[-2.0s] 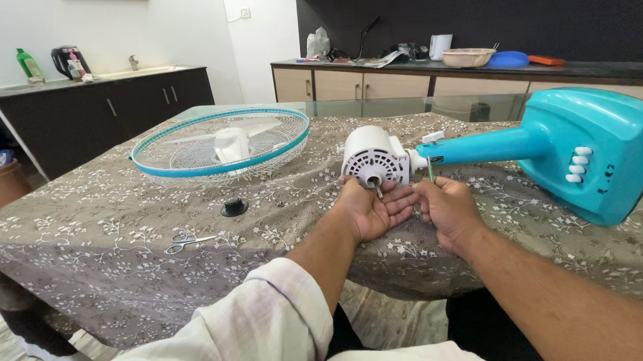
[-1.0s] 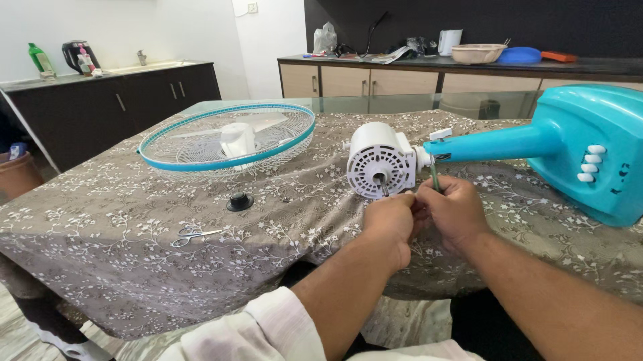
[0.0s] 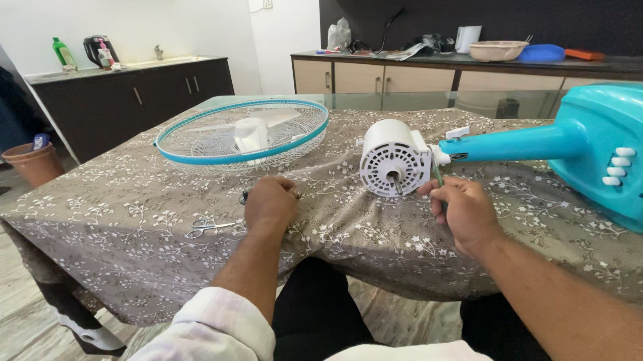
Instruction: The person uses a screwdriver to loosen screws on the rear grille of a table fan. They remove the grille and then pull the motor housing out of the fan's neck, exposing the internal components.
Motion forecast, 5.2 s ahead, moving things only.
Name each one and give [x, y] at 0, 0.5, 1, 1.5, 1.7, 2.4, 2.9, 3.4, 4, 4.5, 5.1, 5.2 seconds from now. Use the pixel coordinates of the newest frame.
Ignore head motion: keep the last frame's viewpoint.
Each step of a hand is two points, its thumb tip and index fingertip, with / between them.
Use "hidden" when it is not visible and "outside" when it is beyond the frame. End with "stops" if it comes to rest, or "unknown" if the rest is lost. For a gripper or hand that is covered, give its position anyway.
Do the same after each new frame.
green screwdriver: [438, 178] [433, 198] [391, 181] [280, 191] [283, 188] [277, 197] stops
left hand: [295, 192]/[294, 190] [402, 200]/[392, 195] [389, 194]/[380, 186] [276, 200]/[268, 199] [278, 195]/[265, 194] [404, 166]/[373, 129] [404, 172]/[372, 142] [404, 177]/[372, 143] [414, 189]/[369, 146] [424, 203]/[375, 140] [414, 200]/[382, 149] [412, 198]/[384, 153]
right hand: [436, 192]/[423, 195] [427, 190]/[421, 185] [428, 179]/[417, 189] [428, 185]/[422, 193] [428, 185]/[422, 193] [426, 183]/[436, 182] [410, 183]/[438, 122] [404, 175]/[400, 141] [409, 168]/[399, 143] [407, 168]/[399, 144] [413, 171]/[401, 147] [403, 182]/[398, 165]

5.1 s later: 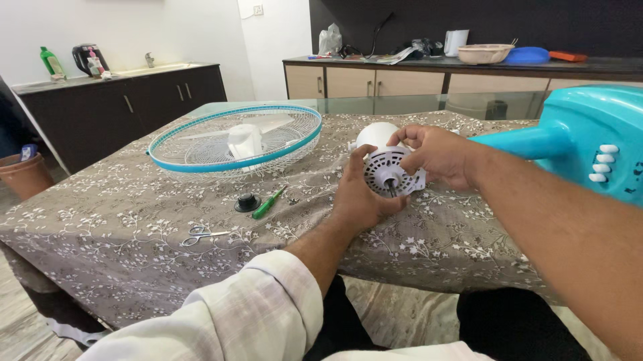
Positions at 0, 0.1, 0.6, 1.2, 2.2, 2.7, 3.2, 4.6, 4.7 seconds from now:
round white motor grille: [391, 173] [392, 180] [393, 176] [393, 172] [395, 171] [394, 172] [395, 167] [399, 184] [399, 188]
left hand: [405, 203]/[372, 153] [403, 201]/[375, 156] [408, 195]/[364, 153] [410, 187]/[356, 157] [410, 192]/[357, 160] [407, 191]/[360, 165] [406, 183]/[362, 160] [406, 182]/[360, 159] [401, 173]/[364, 160]
right hand: [403, 174]/[391, 150] [393, 185]/[388, 168] [416, 161]/[419, 143] [422, 164]/[421, 179] [424, 166]/[415, 183] [428, 167]/[414, 177] [408, 169]/[406, 170] [414, 181]/[416, 170] [411, 185]/[412, 169]

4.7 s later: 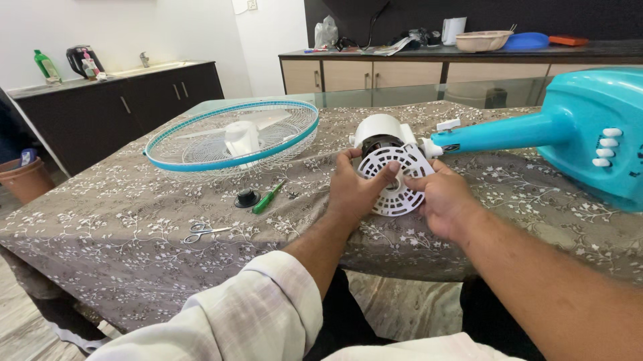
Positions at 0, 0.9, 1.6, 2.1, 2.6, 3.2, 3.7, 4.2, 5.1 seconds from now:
round white motor grille: [394, 180] [419, 194] [374, 185] [306, 176] [323, 167] [317, 177] stops
white motor housing: [380, 130] [380, 130] [380, 130] [380, 130] [380, 130] [380, 130] [359, 142] [366, 139] [385, 143]
turquoise table fan body: [565, 128] [565, 128] [565, 128] [565, 128] [565, 128] [565, 128] [548, 131] [568, 121] [584, 135]
left hand: [395, 165]/[359, 155] [368, 146]/[350, 149] [348, 183]/[350, 185] [272, 171]/[277, 175] [307, 172]/[310, 173] [366, 154]/[342, 151] [374, 161]/[349, 155] [374, 167]/[353, 155] [352, 151]/[377, 166]
right hand: [406, 177]/[407, 162] [437, 180]/[436, 172] [425, 180]/[420, 178] [427, 181]/[423, 181] [429, 182]/[427, 181] [444, 175]/[440, 177] [435, 136]/[421, 152] [431, 144]/[424, 151] [459, 148]/[449, 155]

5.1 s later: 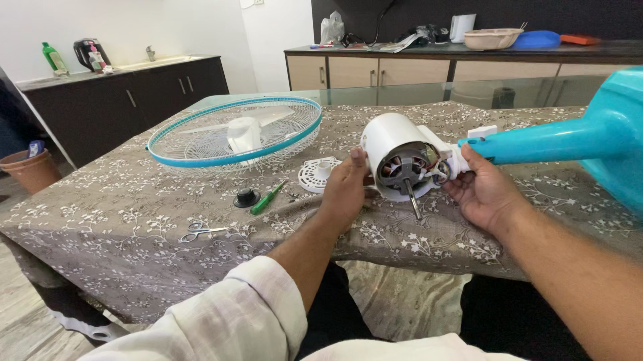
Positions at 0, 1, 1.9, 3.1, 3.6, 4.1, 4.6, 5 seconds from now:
white motor housing: [395, 142] [409, 147] [396, 159] [398, 161] [395, 158] [395, 160] [394, 154] [399, 154]
turquoise table fan body: [601, 137] [600, 133] [579, 134] stops
left hand: [357, 148]/[382, 164] [377, 146]/[394, 161] [353, 151]/[371, 152] [355, 145]/[386, 162] [351, 145]/[379, 158] [354, 147]/[381, 161] [377, 146]/[381, 151] [388, 145]/[391, 153]
right hand: [468, 148]/[457, 155] [478, 145]/[462, 147] [470, 146]/[454, 150] [464, 149]/[449, 156] [460, 167]/[441, 199] [409, 194]/[408, 211] [415, 183]/[411, 201] [418, 178]/[426, 199]

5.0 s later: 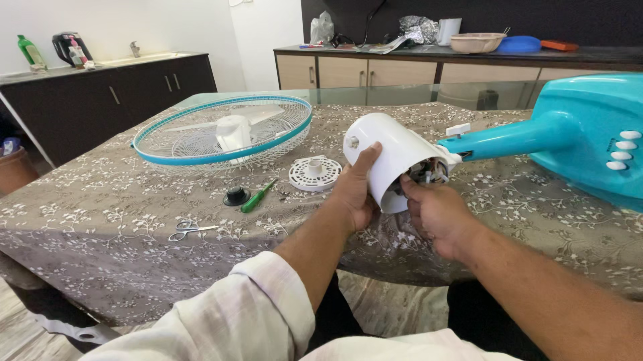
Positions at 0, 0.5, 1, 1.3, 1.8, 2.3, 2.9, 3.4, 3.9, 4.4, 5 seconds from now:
white motor housing: [387, 153] [383, 147] [393, 150] [392, 148] [390, 145] [389, 141] [394, 145] [396, 142] [400, 137] [390, 145] [391, 146]
turquoise table fan body: [557, 132] [559, 130] [562, 132] [566, 130] [566, 133] [564, 130] [570, 130] stops
left hand: [376, 144]/[379, 152] [369, 135]/[372, 145] [378, 132]/[395, 148] [379, 136]/[369, 151] [371, 137]/[378, 140] [351, 131]/[391, 137] [350, 133]/[390, 126] [403, 126]/[396, 157] [402, 146]/[394, 146] [390, 139]/[382, 161] [396, 135]/[367, 179]
right hand: [405, 177]/[413, 197] [405, 176]/[409, 196] [408, 177]/[412, 197] [409, 175]/[419, 198] [410, 175]/[418, 195] [417, 174]/[424, 195] [418, 174]/[427, 197] [420, 172]/[429, 195] [420, 173]/[428, 194] [413, 173]/[420, 193] [416, 174]/[416, 199]

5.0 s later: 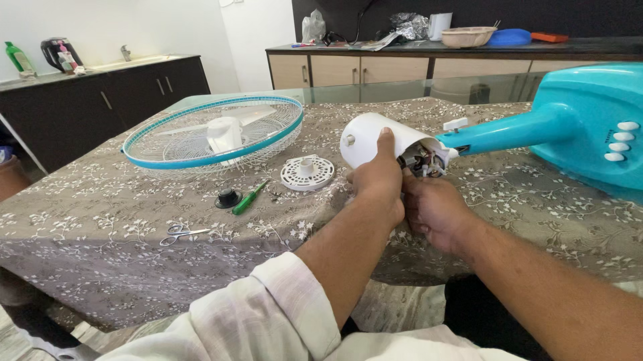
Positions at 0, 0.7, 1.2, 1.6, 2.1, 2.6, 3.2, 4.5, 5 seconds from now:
white motor housing: [382, 142] [391, 141] [380, 137] [370, 134] [364, 130] [364, 144] [369, 148] [361, 147] [358, 145]
turquoise table fan body: [557, 123] [556, 120] [541, 117] [538, 119] [533, 117] [537, 120] [537, 122] [533, 120] [532, 120]
left hand: [386, 131]/[359, 176] [384, 124]/[404, 141] [385, 130]/[369, 150] [375, 128]/[357, 145] [376, 128]/[342, 148] [336, 136]/[353, 149] [327, 145]/[350, 151] [351, 139]/[328, 137] [346, 144]/[320, 141]

